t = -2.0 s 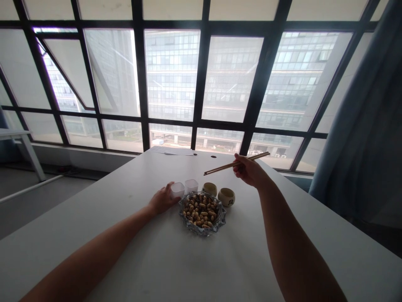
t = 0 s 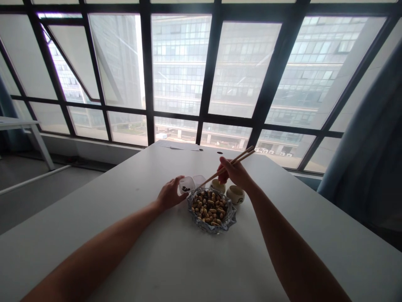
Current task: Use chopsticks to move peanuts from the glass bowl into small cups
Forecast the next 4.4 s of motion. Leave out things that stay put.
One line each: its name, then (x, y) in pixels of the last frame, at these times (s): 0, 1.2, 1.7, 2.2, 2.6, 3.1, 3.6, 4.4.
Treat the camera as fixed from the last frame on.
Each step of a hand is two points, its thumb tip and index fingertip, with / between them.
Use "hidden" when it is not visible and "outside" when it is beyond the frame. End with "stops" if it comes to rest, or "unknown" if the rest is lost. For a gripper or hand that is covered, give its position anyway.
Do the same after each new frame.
wooden chopsticks: (225, 169) (232, 179) (234, 175) (232, 180) (230, 180) (228, 182) (236, 181) (266, 188)
right hand: (220, 158)/(219, 172) (221, 180)/(227, 186) (221, 177)/(226, 184) (221, 178)/(230, 185) (220, 177)/(229, 186) (217, 180)/(228, 187) (226, 175)/(237, 182) (270, 174)/(268, 186)

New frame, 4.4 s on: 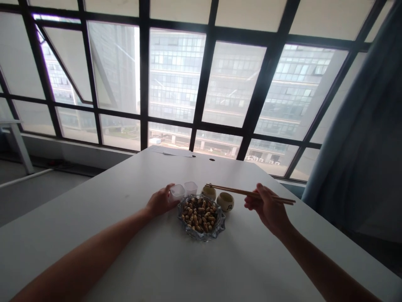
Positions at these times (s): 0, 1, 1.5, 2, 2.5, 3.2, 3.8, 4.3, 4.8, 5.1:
wooden chopsticks: (251, 194) (245, 228) (239, 236) (240, 234) (244, 233) (235, 234) (226, 196) (234, 206) (241, 207) (238, 217)
left hand: (179, 200)/(174, 185) (178, 201)/(174, 185) (174, 197)/(173, 182) (180, 189)/(175, 175) (196, 191)/(193, 177) (190, 191)/(192, 175) (194, 192)/(195, 177) (187, 186)/(184, 181) (175, 194)/(172, 184) (174, 195)/(171, 183)
right hand: (254, 181)/(253, 192) (248, 219)/(242, 227) (243, 229)/(236, 236) (243, 226)/(237, 235) (247, 225)/(240, 234) (236, 233)/(234, 243) (223, 190)/(222, 200) (226, 194)/(229, 211) (231, 196)/(230, 211) (222, 212)/(234, 224)

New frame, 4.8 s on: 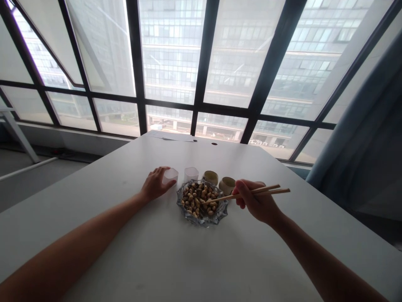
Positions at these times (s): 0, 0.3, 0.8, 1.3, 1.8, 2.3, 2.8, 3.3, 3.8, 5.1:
wooden chopsticks: (247, 195) (243, 205) (240, 203) (240, 205) (247, 185) (243, 193) (246, 190) (251, 181) (248, 198) (256, 191)
left hand: (174, 180)/(170, 170) (173, 181)/(169, 169) (173, 181)/(170, 169) (173, 180)/(170, 169) (172, 181)/(170, 170) (172, 181)/(170, 170) (172, 181)/(170, 170) (172, 181)/(170, 170) (172, 183)/(174, 170) (192, 176)/(194, 159)
right hand: (236, 183)/(234, 198) (224, 200)/(238, 212) (220, 199)/(234, 210) (220, 202)/(235, 214) (237, 175)/(244, 188) (225, 189)/(234, 199) (231, 182)/(239, 194) (247, 167)/(247, 181) (230, 189)/(239, 201) (242, 181)/(246, 195)

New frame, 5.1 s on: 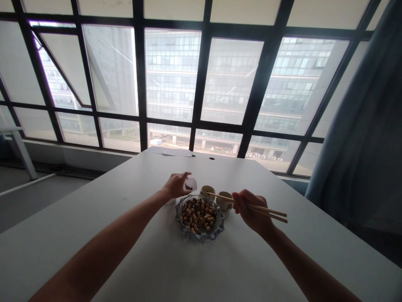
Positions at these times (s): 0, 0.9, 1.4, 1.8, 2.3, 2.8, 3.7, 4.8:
wooden chopsticks: (246, 205) (235, 207) (231, 198) (226, 201) (228, 202) (227, 209) (225, 213) (227, 209)
left hand: (190, 191)/(192, 175) (192, 190)/(188, 178) (170, 186)/(169, 182) (173, 191)/(169, 184) (175, 196)/(170, 185) stops
right hand: (233, 195)/(238, 209) (225, 192)/(230, 210) (223, 187)/(223, 201) (216, 192)/(219, 204) (216, 194)/(220, 207) (212, 209)/(221, 221) (208, 211)/(221, 222) (212, 205)/(221, 219)

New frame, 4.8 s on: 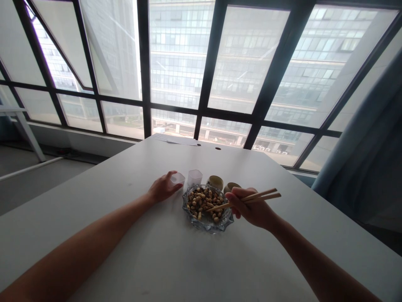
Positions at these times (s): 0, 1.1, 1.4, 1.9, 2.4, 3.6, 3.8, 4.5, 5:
wooden chopsticks: (243, 201) (255, 182) (258, 182) (260, 188) (256, 193) (243, 176) (226, 173) (248, 184) (245, 188)
left hand: (181, 184)/(177, 173) (181, 184)/(177, 173) (181, 184)/(177, 173) (181, 187)/(177, 171) (179, 185)/(176, 173) (196, 179)/(200, 162) (197, 180)/(199, 163) (189, 175)/(185, 165) (183, 185)/(178, 172)
right hand: (226, 197)/(235, 211) (254, 168)/(251, 180) (257, 167)/(253, 179) (249, 175)/(245, 188) (242, 181)/(240, 194) (235, 165)/(232, 177) (217, 166)/(218, 176) (239, 175)/(237, 190) (235, 178)/(236, 192)

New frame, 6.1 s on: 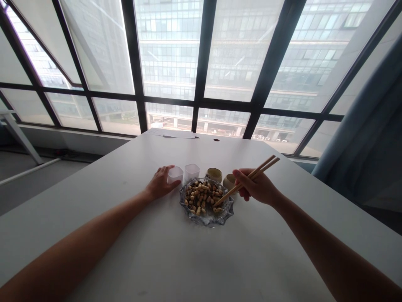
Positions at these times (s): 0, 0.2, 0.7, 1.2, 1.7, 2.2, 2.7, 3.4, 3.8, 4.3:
wooden chopsticks: (246, 181) (238, 188) (233, 191) (245, 185) (253, 177) (247, 182) (260, 186) (267, 222) (260, 235) (261, 232)
right hand: (233, 171)/(239, 188) (225, 178)/(231, 193) (220, 182)/(226, 196) (232, 173)/(235, 192) (239, 167)/(241, 184) (229, 179)/(236, 193) (266, 169)/(256, 183) (262, 208)/(248, 213) (248, 230)/(238, 229) (248, 219)/(240, 226)

